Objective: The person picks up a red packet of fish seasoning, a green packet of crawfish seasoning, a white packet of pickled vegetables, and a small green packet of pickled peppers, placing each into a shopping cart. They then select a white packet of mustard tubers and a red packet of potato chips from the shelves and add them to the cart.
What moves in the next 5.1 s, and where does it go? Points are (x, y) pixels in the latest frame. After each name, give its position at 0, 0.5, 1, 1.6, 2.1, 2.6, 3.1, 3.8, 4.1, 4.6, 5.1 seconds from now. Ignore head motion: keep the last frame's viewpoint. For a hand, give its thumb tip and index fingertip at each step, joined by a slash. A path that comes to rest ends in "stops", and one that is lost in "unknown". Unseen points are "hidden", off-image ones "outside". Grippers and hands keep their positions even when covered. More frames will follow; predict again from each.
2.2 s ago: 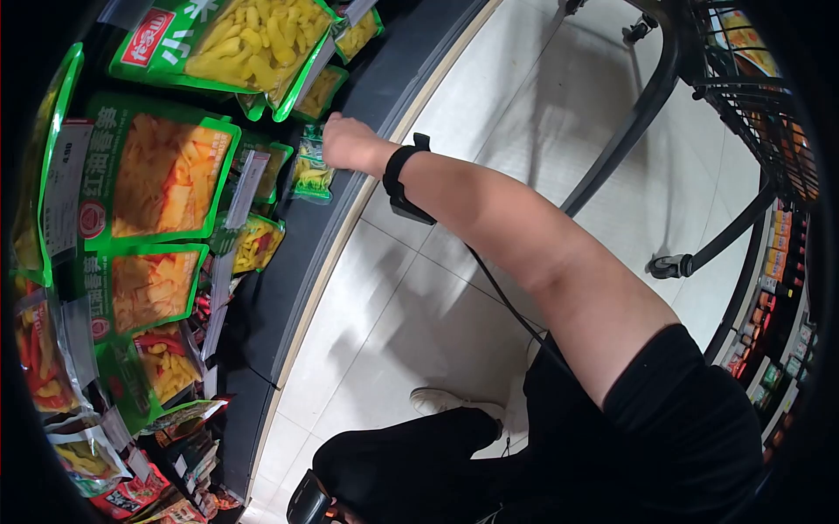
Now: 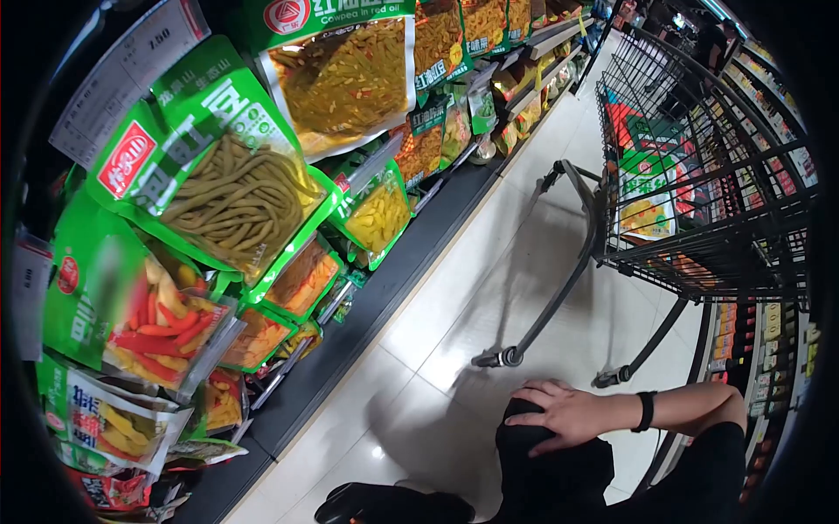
metal shopping cart: (688, 190) (688, 190) (688, 190) (709, 177) (712, 158) (725, 123) (718, 93) hidden hidden hidden hidden

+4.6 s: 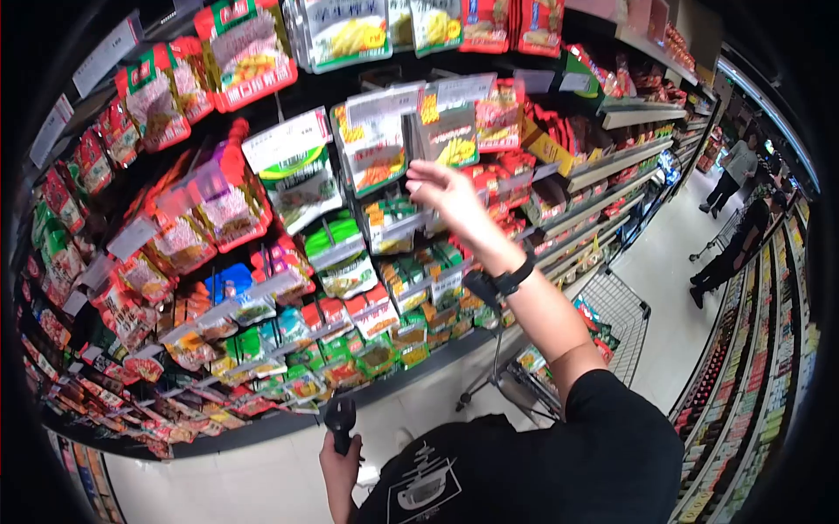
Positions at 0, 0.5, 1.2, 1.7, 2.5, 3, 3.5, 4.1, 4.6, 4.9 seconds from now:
black barcode scanner: (340, 419) (346, 415) (346, 416) (331, 426) (323, 440) (323, 440) (324, 443) (328, 444) stops
left hand: (358, 436)/(349, 433) (364, 432)/(356, 428) (365, 434)/(355, 429) (352, 445)/(342, 438) (345, 458)/(334, 452) (344, 458)/(335, 455) (346, 459)/(336, 455) (347, 460)/(337, 454) stops
right hand: (414, 187)/(412, 167) (462, 234)/(452, 230) (474, 176)/(463, 176) (276, 51)/(302, 20) (259, 47)/(257, 45) (262, 43)/(259, 51) (258, 50)/(264, 56) (346, 14)/outside (341, 21)/(363, 25) (353, 19)/(367, 24)

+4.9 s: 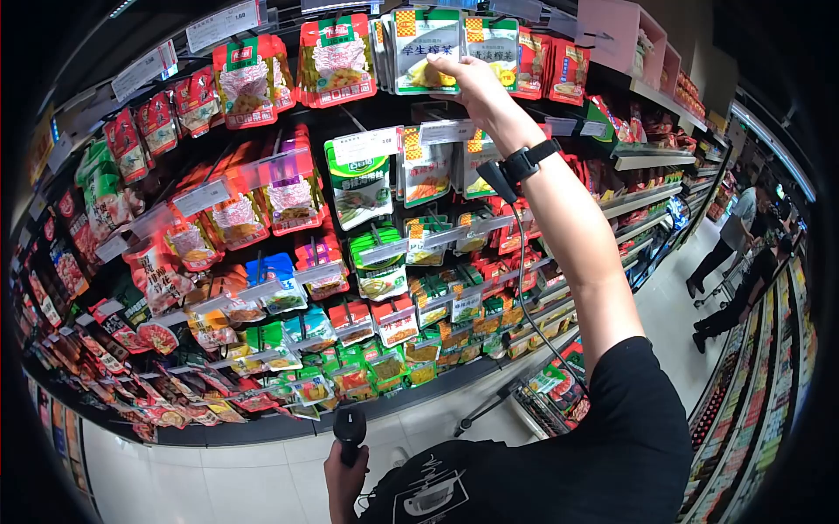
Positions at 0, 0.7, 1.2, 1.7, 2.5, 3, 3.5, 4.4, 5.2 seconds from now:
metal shopping cart: (556, 390) (556, 390) (556, 390) (556, 390) (556, 390) (556, 390) (556, 390) (604, 359) (602, 360)
black barcode scanner: (349, 428) (357, 429) (356, 429) (357, 428) (352, 402) (408, 371) (482, 373) (480, 399) (429, 431)
white mustard tuber packet: (427, 51) (424, 50) (421, 50) (426, 51) (547, 212) (604, 406) (594, 384) (615, 350) (615, 350)
left hand: (366, 449)/(356, 443) (373, 449)/(363, 441) (372, 451)/(362, 443) (373, 449)/(362, 441) (363, 424)/(355, 419) (405, 395)/(403, 384) (487, 392)/(480, 384) (489, 420)/(481, 412) (439, 454)/(430, 443)
right hand: (430, 59)/(435, 63) (415, 66)/(433, 65) (414, 65)/(425, 64) (433, 52)/(426, 51) (565, 221)/(549, 207) (605, 404)/(602, 407) (593, 386)/(592, 391) (521, 422)/(523, 415) (549, 404)/(562, 403)

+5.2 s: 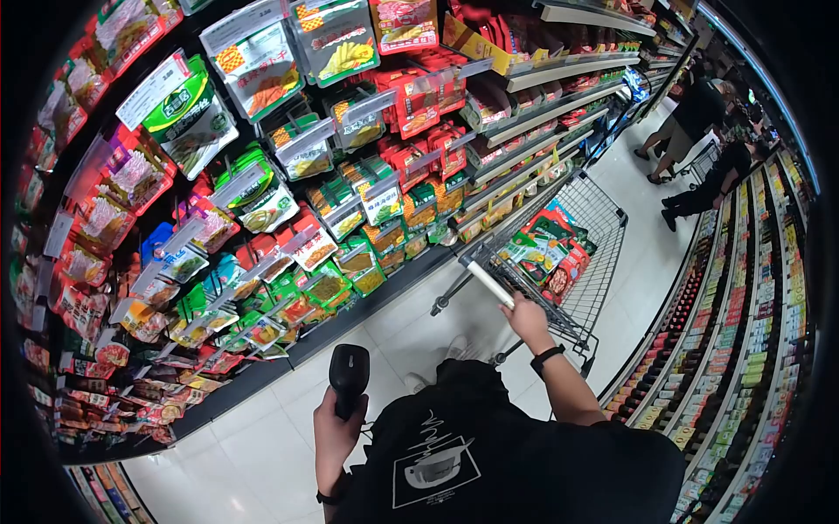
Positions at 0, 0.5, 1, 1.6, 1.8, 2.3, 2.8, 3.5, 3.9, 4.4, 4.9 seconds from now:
metal shopping cart: (553, 255) (559, 255) (566, 246) (571, 232) (568, 232) (575, 237) (581, 247) (592, 252) (599, 239) (623, 225) (633, 210)
black barcode scanner: (349, 375) (351, 366) (362, 337) (420, 283) (430, 278) (432, 291) (406, 332) (438, 334) (483, 300) (565, 255) (585, 218)
left hand: (364, 399)/(353, 388) (363, 391)/(354, 379) (378, 359)/(368, 350) (437, 304)/(427, 300) (449, 297)/(438, 295) (448, 313)/(437, 308) (419, 357)/(411, 348) (446, 359)/(438, 349) (490, 325)/(482, 311) (570, 278)/(561, 262) (590, 236)/(578, 223)
right hand: (499, 306)/(515, 302) (533, 301)/(541, 295) (523, 292)/(533, 280) (503, 255)/(506, 243) (494, 265)/(498, 253) (518, 286)/(522, 274) (548, 311)/(562, 315) (555, 305)/(569, 310) (575, 285)/(588, 293) (607, 267)/(617, 272) (625, 260)/(634, 263)

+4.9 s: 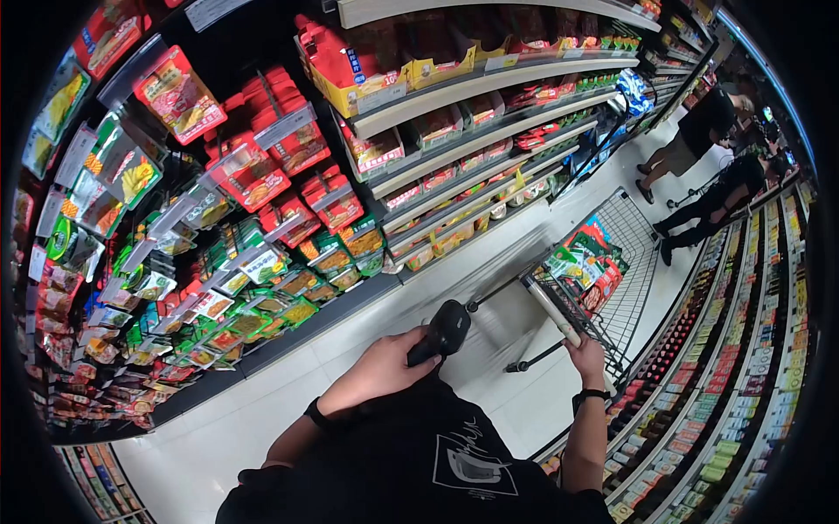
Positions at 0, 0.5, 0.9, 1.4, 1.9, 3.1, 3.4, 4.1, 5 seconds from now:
metal shopping cart: (593, 272) (602, 245) (613, 228) (643, 215) (644, 224) (650, 190) stops
black barcode scanner: (444, 330) (480, 244) (492, 231) (563, 240) (548, 278) (443, 301) (456, 269) (398, 306) (405, 315)
red snack packet with blue label: (343, 55) (343, 55) (343, 55) (343, 55) (343, 55) (343, 55) (343, 55) (343, 55) (380, 57)
left hand: (439, 362)/(434, 336) (478, 272)/(471, 251) (498, 258)/(487, 237) (576, 262)/(560, 255) (565, 298)/(549, 289) (469, 316)/(454, 315) (482, 280)/(467, 282) (426, 323)/(410, 320) unknown
right hand: (564, 341)/(578, 344) (595, 332)/(602, 332) (585, 287)/(595, 286) (598, 272)/(609, 276) (603, 267)/(612, 265) (507, 214)/(499, 198) (482, 162)/(468, 157) (384, 53)/(395, 32) (386, 56)/(396, 49)

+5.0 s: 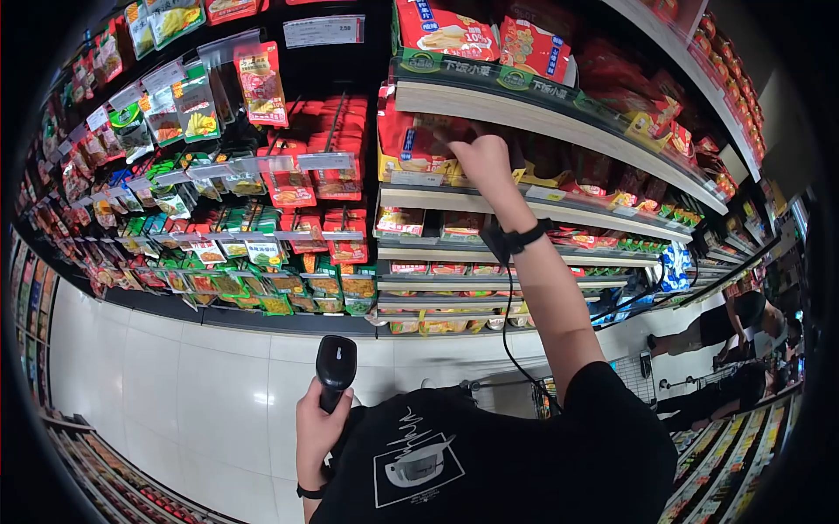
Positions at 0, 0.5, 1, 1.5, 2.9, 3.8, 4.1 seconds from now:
black barcode scanner: (332, 363) (333, 368) (339, 362) (339, 358) (332, 347) (437, 351) (510, 357)
red snack packet with blue label: (437, 140) (432, 140) (439, 135) (426, 141) (463, 221) (591, 409) (641, 441)
right hand: (438, 143)/(454, 140) (428, 137)/(439, 126) (470, 114)/(480, 102) (420, 146)/(437, 156) (469, 228)/(486, 202) (607, 415)/(602, 409) (647, 446)/(646, 442)

